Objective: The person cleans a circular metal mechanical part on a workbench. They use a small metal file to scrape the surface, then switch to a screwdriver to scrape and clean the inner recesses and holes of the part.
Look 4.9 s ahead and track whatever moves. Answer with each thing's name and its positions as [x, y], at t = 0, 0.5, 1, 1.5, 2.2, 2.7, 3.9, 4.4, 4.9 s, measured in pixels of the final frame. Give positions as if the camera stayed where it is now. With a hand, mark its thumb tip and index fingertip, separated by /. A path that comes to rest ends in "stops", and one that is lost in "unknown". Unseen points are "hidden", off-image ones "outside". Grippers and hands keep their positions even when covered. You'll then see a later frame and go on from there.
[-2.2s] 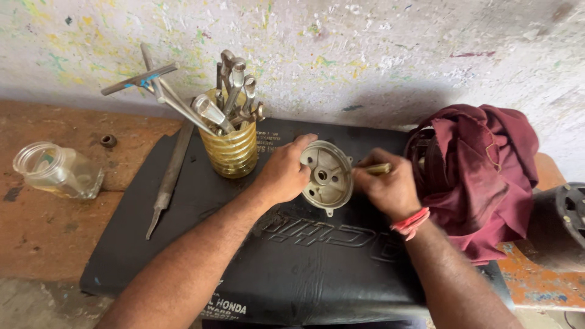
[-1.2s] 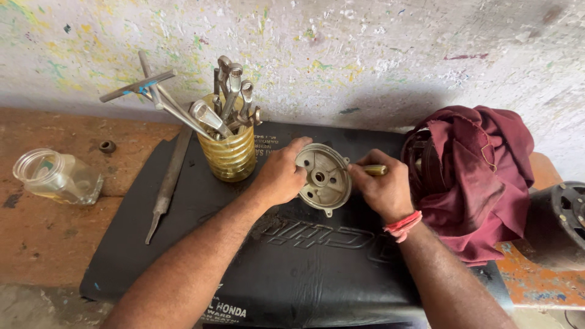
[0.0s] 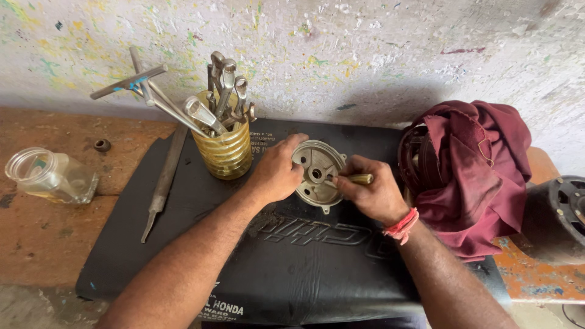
yellow-handled screwdriver: [350, 180] [367, 172] [363, 163] [350, 175] [354, 174] [354, 176] [353, 174] [357, 167] [352, 169]
left hand: [299, 165]/[304, 137] [307, 160]/[291, 143] [301, 172]/[297, 139] [300, 169]/[300, 135] [301, 169]/[302, 132] [300, 169]/[302, 132] [301, 168]/[302, 134] stops
right hand: [340, 174]/[346, 173] [360, 169]/[355, 166] [349, 164]/[356, 159] [345, 172]/[347, 164] [343, 171]/[347, 164] [345, 172]/[350, 164] [345, 169]/[350, 163] [348, 161]/[353, 160] [343, 167]/[349, 162]

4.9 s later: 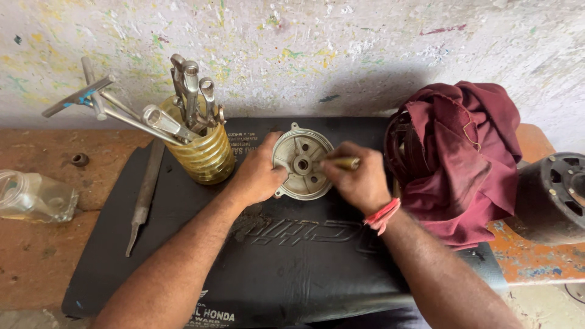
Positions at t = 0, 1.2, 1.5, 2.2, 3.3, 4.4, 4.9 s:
yellow-handled screwdriver: [335, 162] [336, 167] [345, 157] [342, 159] [333, 168] [345, 155] [342, 158]

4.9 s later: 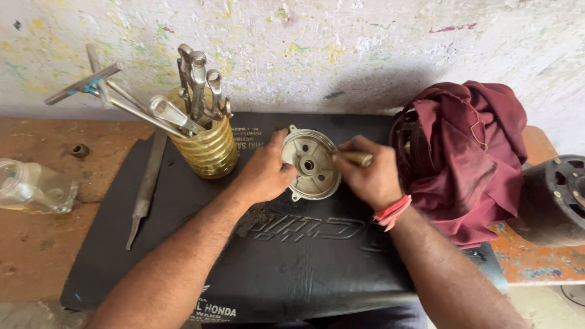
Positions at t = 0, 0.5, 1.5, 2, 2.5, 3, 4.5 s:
yellow-handled screwdriver: [347, 156] [344, 161] [340, 168] [354, 161] [346, 160] [343, 158] [295, 141]
left hand: [292, 166]/[285, 129] [292, 165]/[286, 129] [287, 167]/[282, 131] [294, 157]/[282, 136] [287, 160]/[284, 138] [286, 159]/[287, 140] [312, 140]/[314, 134]
right hand: [335, 161]/[340, 153] [336, 165]/[337, 156] [334, 166]/[335, 158] [342, 163]/[344, 157] [328, 168]/[330, 159] [330, 164]/[331, 153] [320, 170]/[331, 145]

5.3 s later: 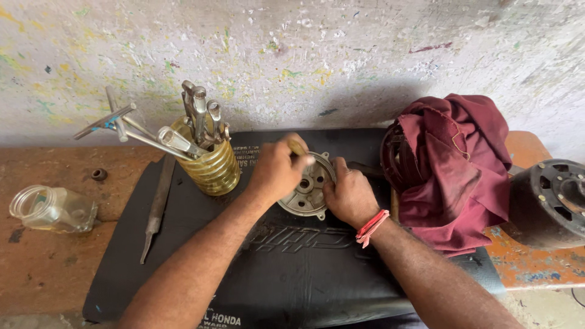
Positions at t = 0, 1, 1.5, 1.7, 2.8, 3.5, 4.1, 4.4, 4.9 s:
yellow-handled screwdriver: [301, 154] [306, 155] [306, 154] [308, 154] [305, 150] [296, 142] [300, 149] stops
left hand: [312, 158]/[304, 156] [317, 164]/[308, 151] [318, 163]/[307, 157] [321, 162]/[312, 154] [316, 156]/[306, 149] [308, 150]/[299, 145] [308, 160]/[302, 152] stops

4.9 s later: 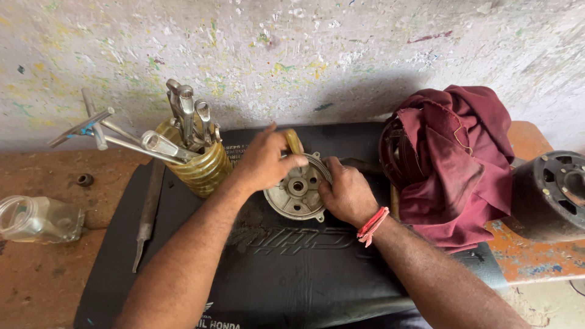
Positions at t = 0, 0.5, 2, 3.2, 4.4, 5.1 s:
yellow-handled screwdriver: [298, 151] [295, 146] [315, 152] [299, 146] [318, 157] [315, 155]
left hand: [304, 162]/[299, 154] [304, 156]/[299, 149] [320, 159]/[312, 155] [309, 155]/[304, 141] [319, 162]/[312, 153] [321, 160]/[313, 154]

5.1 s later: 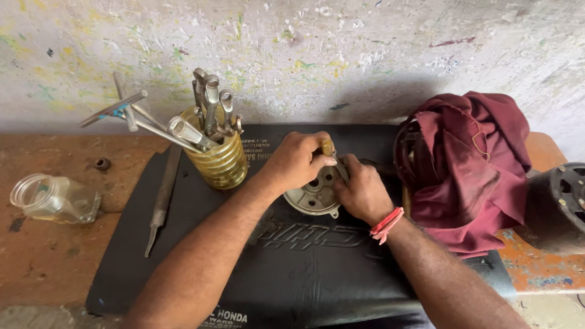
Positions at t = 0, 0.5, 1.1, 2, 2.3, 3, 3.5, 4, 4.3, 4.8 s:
yellow-handled screwdriver: [327, 154] [308, 150] [350, 169] [346, 168] [347, 172] [347, 181] [347, 172] [352, 174] [347, 181] [349, 172]
left hand: [333, 158]/[325, 152] [319, 160]/[315, 146] [342, 176]/[343, 161] [303, 170]/[309, 156] [302, 170]/[310, 157] [312, 160]/[313, 158] [309, 160]/[310, 158] [306, 162]/[310, 160] [307, 161]/[311, 157] [298, 152]/[299, 139]
right hand: [334, 179]/[335, 163] [333, 180]/[335, 161] [334, 177]/[342, 146] [334, 173]/[336, 163] [334, 175]/[336, 170] [333, 184]/[334, 176] [334, 178]/[335, 170] [337, 177]/[336, 171] [332, 183]/[333, 177] [337, 174]/[342, 165]

